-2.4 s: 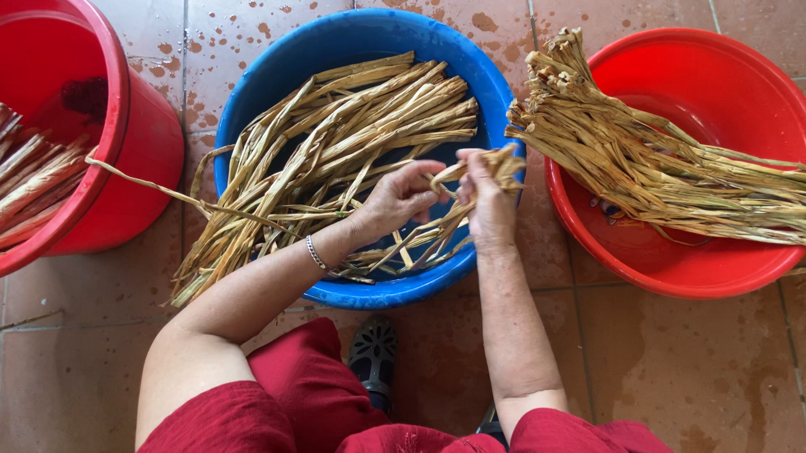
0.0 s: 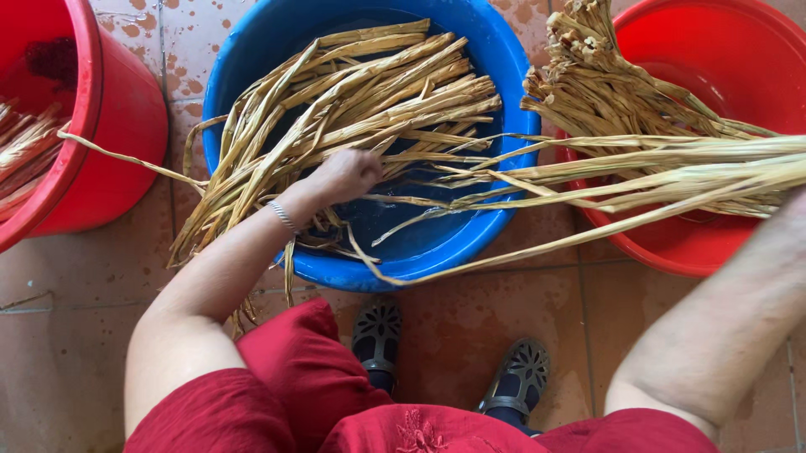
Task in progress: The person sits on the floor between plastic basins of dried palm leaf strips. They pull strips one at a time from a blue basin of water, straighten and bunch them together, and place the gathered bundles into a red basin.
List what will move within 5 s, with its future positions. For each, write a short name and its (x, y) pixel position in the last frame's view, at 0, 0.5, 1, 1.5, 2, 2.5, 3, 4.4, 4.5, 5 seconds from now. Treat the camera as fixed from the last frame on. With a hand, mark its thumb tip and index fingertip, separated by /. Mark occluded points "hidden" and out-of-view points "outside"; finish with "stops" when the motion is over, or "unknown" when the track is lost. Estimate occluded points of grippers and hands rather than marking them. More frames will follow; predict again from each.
thick bundle of dried palm strips: (667, 179) (502, 189) (475, 185) (457, 197) (515, 173) (602, 167) (531, 175) (482, 175) stops
left hand: (370, 180)/(378, 177) (373, 125)/(380, 130) (424, 167)/(430, 163) (475, 147)/(472, 155) (469, 185)/(466, 194) (400, 224)/(397, 225) (380, 138)/(381, 124) (465, 160)/(458, 153) (464, 153)/(461, 151) (471, 164)/(464, 176)
right hand: outside (546, 124)/(546, 125) (530, 114)/(518, 105) (490, 130)/(466, 125) (618, 105)/(594, 110) outside/(798, 128) (645, 130)/(608, 133) (469, 135)/(464, 119) (470, 136)/(458, 122) (545, 124)/(521, 129)

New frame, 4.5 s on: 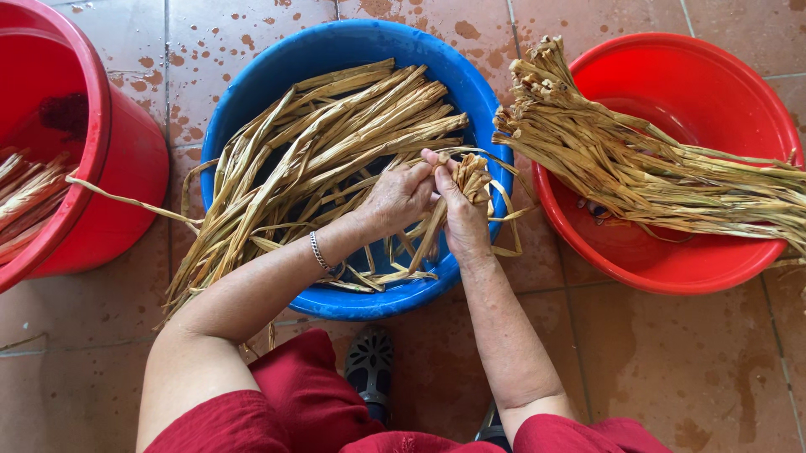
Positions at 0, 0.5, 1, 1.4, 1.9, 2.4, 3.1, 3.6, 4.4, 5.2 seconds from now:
thick bundle of dried palm strips: (451, 204) (456, 206) (568, 187) (593, 177) (576, 87) (577, 122) (381, 238) (404, 216) (469, 150) (424, 111)
left hand: (437, 183)/(435, 182) (444, 194)/(440, 205) (395, 248)/(393, 249) (371, 244)/(369, 225) (557, 212)/(566, 144) (405, 216)/(403, 205) (358, 212)/(362, 199) (354, 229)/(352, 224) (487, 167)/(488, 158) (356, 2)/(351, 37)
right hand: (441, 169)/(430, 156) (510, 155)/(489, 160) (742, 149)/(723, 146) outside/(790, 133) unknown

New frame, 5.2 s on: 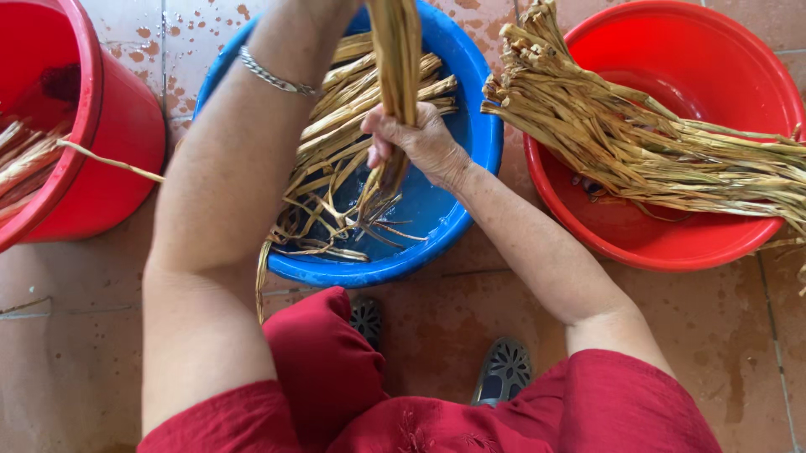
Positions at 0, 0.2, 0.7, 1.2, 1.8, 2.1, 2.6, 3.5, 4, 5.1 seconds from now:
thick bundle of dried palm strips: (397, 69) (333, 55) outside (608, 34) (686, 139) (680, 132) (661, 118) (649, 123) stops
thin bunch of dried palm strips: hidden hidden hidden hidden hidden hidden hidden hidden (363, 141) (385, 145)
left hand: outside outside outside outside/(517, 10) (605, 65)/(606, 77) (576, 122)/(579, 115) (494, 111)/(500, 111) (374, 139)/(369, 130) (350, 141)/(348, 133) (375, 149)/(368, 142)
right hand: (372, 133)/(370, 137) (364, 177)/(364, 180) (489, 90)/(477, 80) outside (640, 70)/(659, 35) (567, 85)/(597, 28) (571, 50)/(588, 3) (375, 233)/(371, 217) (419, 129)/(415, 96) (417, 163)/(417, 160)

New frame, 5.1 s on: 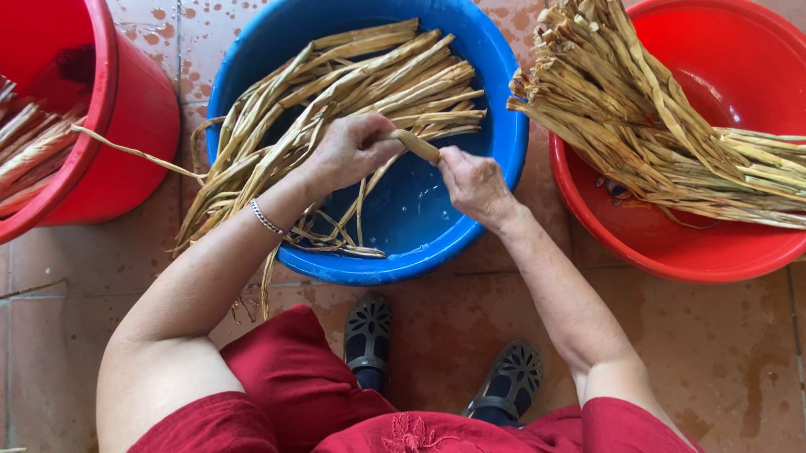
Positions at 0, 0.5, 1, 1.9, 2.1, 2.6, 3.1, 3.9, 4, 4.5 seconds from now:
thin bunch of dried palm strips: (409, 142) (421, 158) (422, 164) (426, 169) (423, 154) (446, 133) (459, 128) (427, 139) (439, 153) (430, 134)
left hand: (400, 147)/(392, 139) (403, 166)/(403, 176) (409, 171)/(405, 165) (431, 172)/(423, 160) (425, 151)/(417, 144) (433, 157)/(445, 118) (408, 161)/(412, 146) (400, 133)/(403, 134) (416, 160)/(418, 170) (413, 121)/(411, 118)
right hand: (442, 162)/(442, 159) (441, 156)/(442, 156) (440, 163)/(435, 161) (434, 164)/(426, 158) (425, 157)/(420, 149) (485, 109)/(466, 97) (570, 77)/(598, 43) (463, 141)/(457, 137) (471, 133)/(465, 129) (452, 147)/(450, 141)

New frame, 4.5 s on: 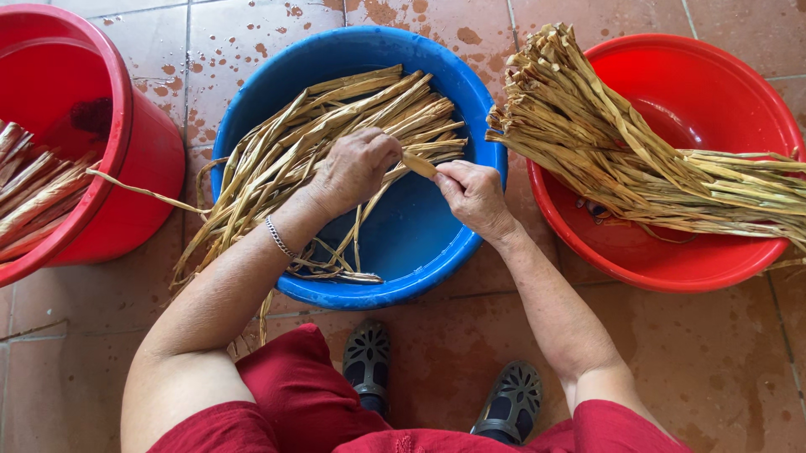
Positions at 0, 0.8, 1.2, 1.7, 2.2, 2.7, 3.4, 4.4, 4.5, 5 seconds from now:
thin bunch of dried palm strips: (416, 164) (431, 180) (425, 143) (453, 135) (486, 151) (473, 166) (525, 148) (509, 182) (458, 190) (434, 220)
left hand: (400, 153)/(398, 150) (429, 182)/(434, 166) (408, 139)/(414, 130) (415, 149)/(423, 167) (416, 182)/(418, 189) (456, 161)/(469, 154) (519, 154)/(516, 177) (348, 243)/(348, 239) (336, 244)/(337, 240) (387, 180)/(394, 180)
right hand: (436, 174)/(434, 169) (442, 172)/(435, 165) (444, 169)/(446, 149) (588, 90)/(567, 76) (662, 61)/(644, 74) (557, 86)/(551, 71) (601, 84)/(581, 83) (716, 60)/(675, 75) (572, 93)/(558, 91) (426, 178)/(425, 175)

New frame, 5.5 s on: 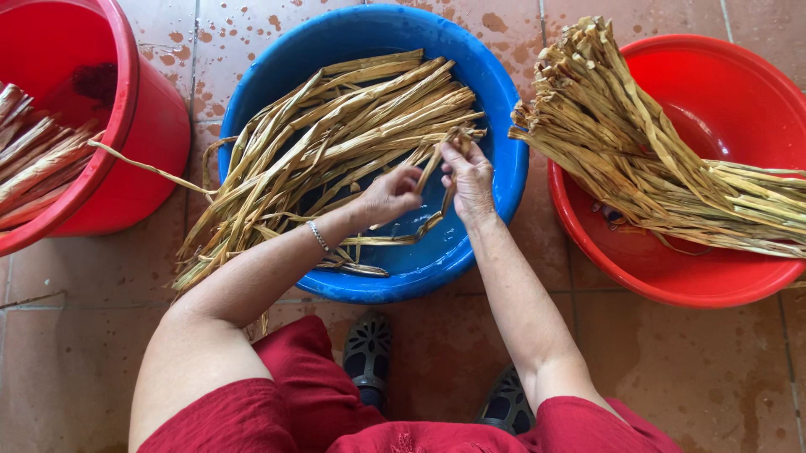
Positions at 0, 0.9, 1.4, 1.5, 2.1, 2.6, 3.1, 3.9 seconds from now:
thin bunch of dried palm strips: (441, 208) (517, 160) (586, 192) (573, 191) (440, 207) (447, 209) (459, 190) (534, 174)
left hand: (425, 199)/(427, 173) (504, 165)/(497, 179) (429, 238)/(426, 240) (408, 235)/(404, 235) (405, 193)/(416, 173) (409, 180)/(414, 158) (465, 143)/(478, 148) (484, 199)/(485, 210)
right hand: (445, 144)/(449, 142) (585, 97)/(569, 112) outside outside/(801, 131) (443, 160)/(439, 153) (446, 156)/(442, 154) (475, 137)/(460, 133) (667, 103)/(647, 107)

